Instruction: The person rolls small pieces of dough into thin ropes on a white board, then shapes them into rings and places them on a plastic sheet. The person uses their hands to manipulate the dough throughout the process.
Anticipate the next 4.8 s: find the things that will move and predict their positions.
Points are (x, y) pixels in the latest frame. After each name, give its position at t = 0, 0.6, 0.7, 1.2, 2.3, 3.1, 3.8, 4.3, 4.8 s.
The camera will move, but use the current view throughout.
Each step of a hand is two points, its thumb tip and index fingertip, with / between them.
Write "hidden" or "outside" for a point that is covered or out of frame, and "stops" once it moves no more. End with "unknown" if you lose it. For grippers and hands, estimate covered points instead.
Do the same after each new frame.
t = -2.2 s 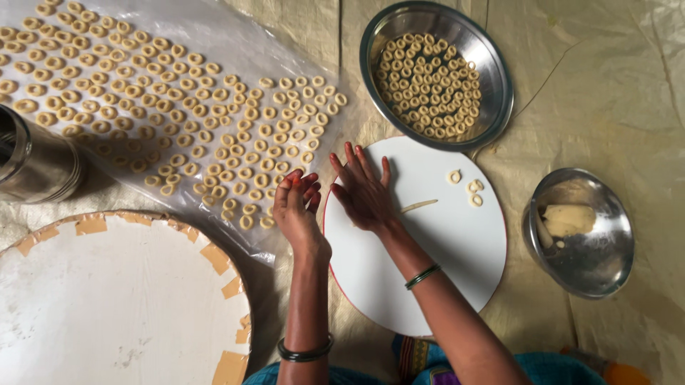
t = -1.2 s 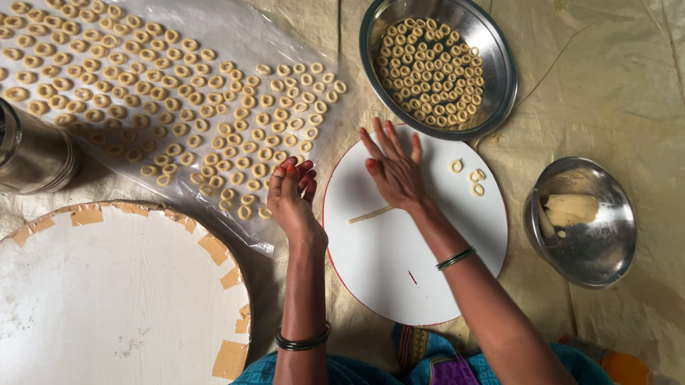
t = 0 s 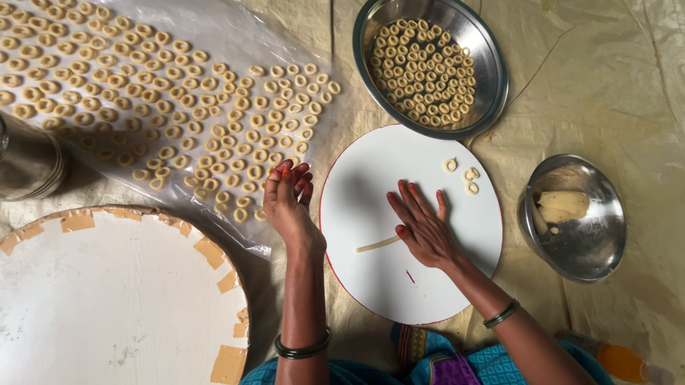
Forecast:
thin dough rope: (395, 240) (383, 203) (388, 215) (385, 206) (394, 209) (393, 212) (389, 204) (398, 217) (398, 223)
right hand: (395, 226)/(391, 192) (369, 160)/(366, 128) (379, 183)/(374, 151) (375, 164)/(374, 131) (353, 196)/(349, 163) (348, 196)/(349, 162) (336, 179)/(337, 146) (341, 225)/(339, 190) (342, 235)/(341, 200)

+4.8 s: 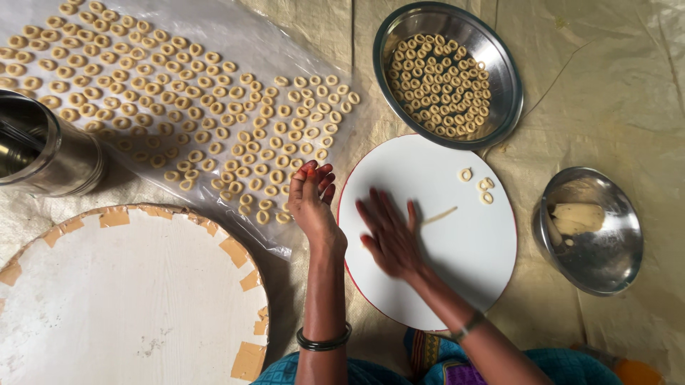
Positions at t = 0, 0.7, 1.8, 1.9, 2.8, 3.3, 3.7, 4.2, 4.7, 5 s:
thin dough rope: (417, 225) (406, 213) (407, 224) (403, 216) (400, 203) (408, 221) (403, 204) (406, 211) stops
left hand: (310, 171)/(315, 165) (311, 172)/(317, 166) (308, 171)/(312, 165) (308, 172)/(313, 165) (308, 171)/(312, 165) (307, 170)/(312, 163) (306, 172)/(310, 164) (302, 174)/(305, 165) stops
right hand: (362, 236)/(361, 202) (337, 212)/(338, 175) (386, 206)/(387, 174) (381, 190)/(384, 157) (365, 163)/(368, 134) (364, 216)/(366, 183) (330, 201)/(331, 166) (343, 212)/(344, 178) (434, 208)/(430, 197) (438, 208)/(438, 203)

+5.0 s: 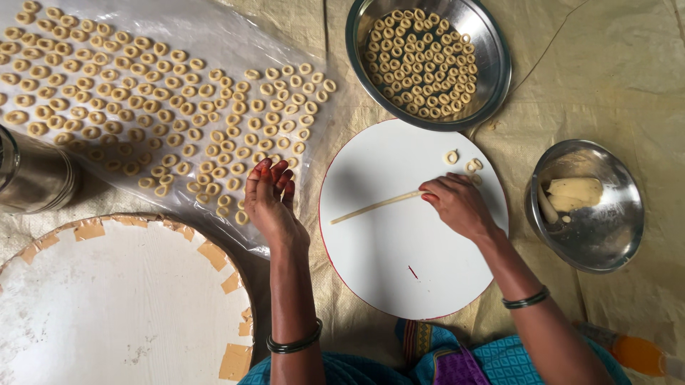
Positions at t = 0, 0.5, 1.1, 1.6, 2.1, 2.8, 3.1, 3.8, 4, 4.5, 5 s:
thin dough rope: (386, 202) (401, 204) (392, 201) (384, 198) (384, 209) (389, 199) (391, 202) (388, 207) (385, 202) (382, 194) (378, 190)
left hand: (265, 171)/(269, 162) (268, 168)/(273, 161) (363, 192)/(334, 167) (370, 176)/(336, 142) (382, 222)/(359, 180) (385, 197)/(361, 157) (385, 201)/(360, 164) (402, 212)/(370, 176) (401, 198)/(366, 164) (400, 187)/(371, 150) (405, 164)/(366, 134)
right hand: (424, 195)/(424, 190) (451, 200)/(448, 189) (464, 207)/(461, 186) (473, 200)/(464, 176) stops

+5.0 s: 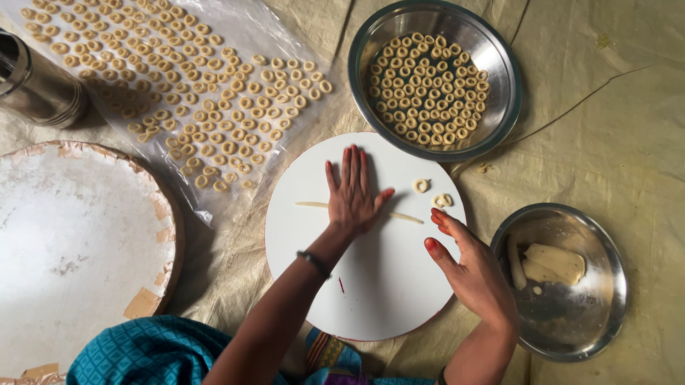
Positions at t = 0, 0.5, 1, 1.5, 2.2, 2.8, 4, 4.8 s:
thin dough rope: (360, 209) (359, 232) (364, 206) (356, 213) stops
left hand: (393, 190)/(361, 151) (392, 244)/(371, 196) (368, 173)/(343, 135) (359, 192)/(338, 151) (421, 262)/(406, 213) (424, 268)/(406, 218) (381, 199)/(359, 155) (382, 203)/(361, 161)
right hand: (425, 241)/(435, 212) (424, 239)/(435, 210) (431, 240)/(441, 212) (453, 241)/(462, 214) (461, 243)/(469, 215) (459, 244)/(468, 215) (455, 243)/(463, 214) (451, 241)/(459, 213)

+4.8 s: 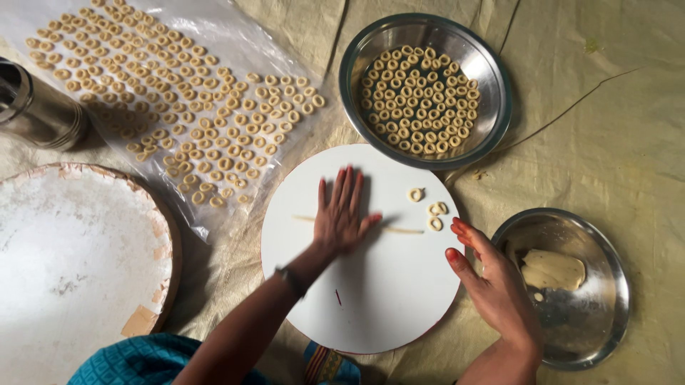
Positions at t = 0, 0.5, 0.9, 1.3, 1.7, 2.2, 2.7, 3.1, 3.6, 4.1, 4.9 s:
thin dough rope: (359, 225) (357, 222) (354, 247) (356, 219) (358, 235) (354, 216) (356, 238) (357, 225) (357, 235) (355, 219) (355, 229)
left hand: (381, 212)/(358, 170) (377, 194)/(354, 154) (351, 250)/(335, 201) (358, 193)/(339, 152) (347, 229)/(336, 184) (347, 184)/(327, 143) (365, 262)/(350, 213) (366, 232)/(355, 187) (408, 288)/(394, 237) (415, 248)/(395, 201) (423, 276)/(406, 226)

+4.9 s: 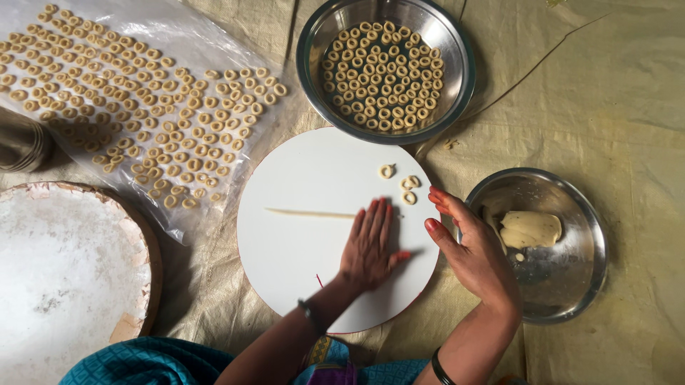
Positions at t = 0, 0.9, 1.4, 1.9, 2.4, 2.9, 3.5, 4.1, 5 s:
thin dough rope: (335, 215) (336, 231) (336, 210) (337, 219) (335, 218) (337, 208) (334, 224) (335, 199) (334, 219)
left hand: (409, 252)/(386, 205) (392, 279)/(371, 230) (376, 211)/(348, 172) (372, 239)/(350, 195) (340, 215)/(315, 175) (340, 191)/(317, 153) (310, 220)/(292, 179) (383, 174)/(349, 140) (397, 254)/(376, 207)

